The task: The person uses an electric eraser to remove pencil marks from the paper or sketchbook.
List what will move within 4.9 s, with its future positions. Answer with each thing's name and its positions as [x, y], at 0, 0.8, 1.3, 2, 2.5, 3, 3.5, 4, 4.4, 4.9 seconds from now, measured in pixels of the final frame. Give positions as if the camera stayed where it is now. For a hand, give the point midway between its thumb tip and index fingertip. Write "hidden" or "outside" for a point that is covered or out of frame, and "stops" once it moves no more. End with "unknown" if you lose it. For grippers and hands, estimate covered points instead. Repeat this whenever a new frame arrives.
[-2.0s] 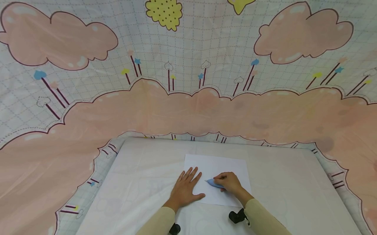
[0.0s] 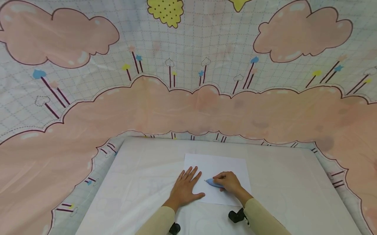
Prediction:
light blue electric eraser: [214, 183] [214, 181] [214, 182] [215, 181] [221, 180] [229, 180] [240, 176] [259, 178] stops
right hand: [209, 180] [209, 179] [209, 179] [209, 179] [215, 177] [225, 176] [235, 176] [254, 177] [257, 178] [257, 178]

